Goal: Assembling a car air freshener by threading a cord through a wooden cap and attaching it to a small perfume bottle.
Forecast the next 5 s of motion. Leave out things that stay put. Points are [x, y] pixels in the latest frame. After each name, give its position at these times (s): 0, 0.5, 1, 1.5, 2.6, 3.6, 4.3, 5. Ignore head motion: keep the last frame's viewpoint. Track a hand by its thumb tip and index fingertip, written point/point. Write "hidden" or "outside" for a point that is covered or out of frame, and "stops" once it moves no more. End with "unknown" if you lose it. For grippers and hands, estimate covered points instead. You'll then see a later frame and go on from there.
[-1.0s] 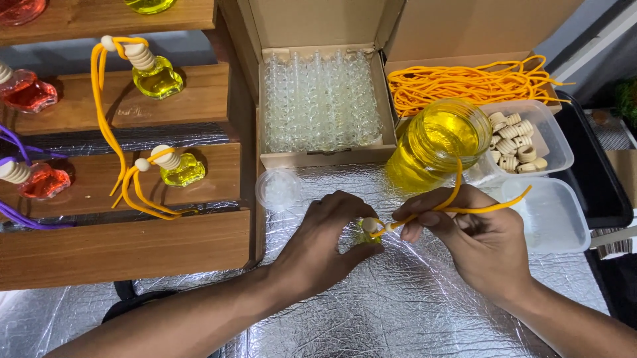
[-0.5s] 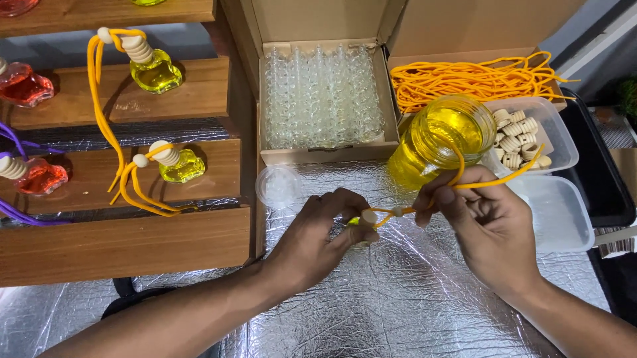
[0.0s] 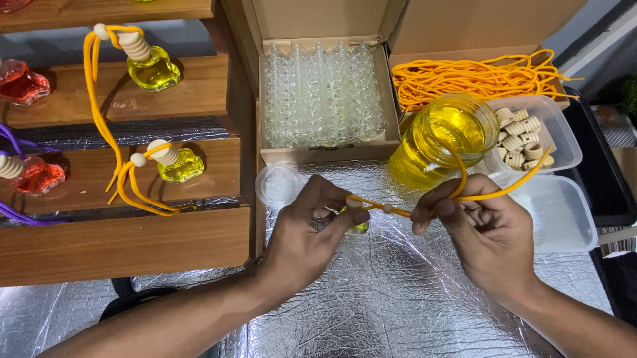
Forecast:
small yellow perfume bottle with wooden cap: [355, 216] [336, 203] [346, 214] [348, 212] [349, 217] [360, 229] [364, 235] [358, 227]
orange cord with wooden bead: [443, 202] [432, 224] [391, 242] [413, 225] [406, 225] [398, 229] [436, 215] [415, 244]
left hand: [363, 214]/[349, 203] [349, 208]/[355, 192] [358, 219]/[363, 201] [359, 222]/[362, 198] [362, 224]/[364, 201] [370, 240]/[376, 216] [370, 239]/[373, 215] [363, 237]/[365, 199]
right hand: [444, 203]/[433, 204] [529, 216]/[480, 210] [382, 236]/[373, 227] [392, 228]/[390, 226] [394, 230]/[389, 221] [392, 238]/[380, 227] [394, 244]/[390, 237] [389, 252]/[384, 226]

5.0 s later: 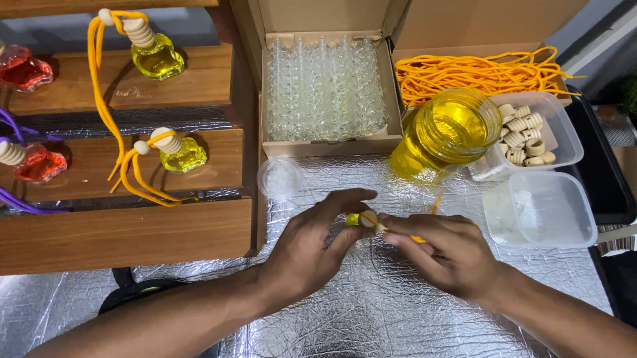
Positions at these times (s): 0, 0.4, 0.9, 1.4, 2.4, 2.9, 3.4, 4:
small yellow perfume bottle with wooden cap: [361, 220] [374, 229] [399, 207] [389, 192] [374, 193] [373, 185] stops
orange cord with wooden bead: [419, 238] [394, 268] [374, 237] [327, 193] [350, 187] [323, 189] stops
left hand: [366, 230]/[369, 192] [365, 231]/[380, 217] [357, 214]/[372, 211] [342, 207]/[338, 175] [357, 225]/[368, 226] [355, 244]/[365, 241] [354, 246]/[364, 244] [348, 250]/[360, 237]
right hand: [392, 246]/[387, 220] [393, 244]/[369, 214] [391, 228]/[407, 198] [396, 214]/[404, 188] [386, 204]/[386, 185] [388, 202]/[387, 181] stops

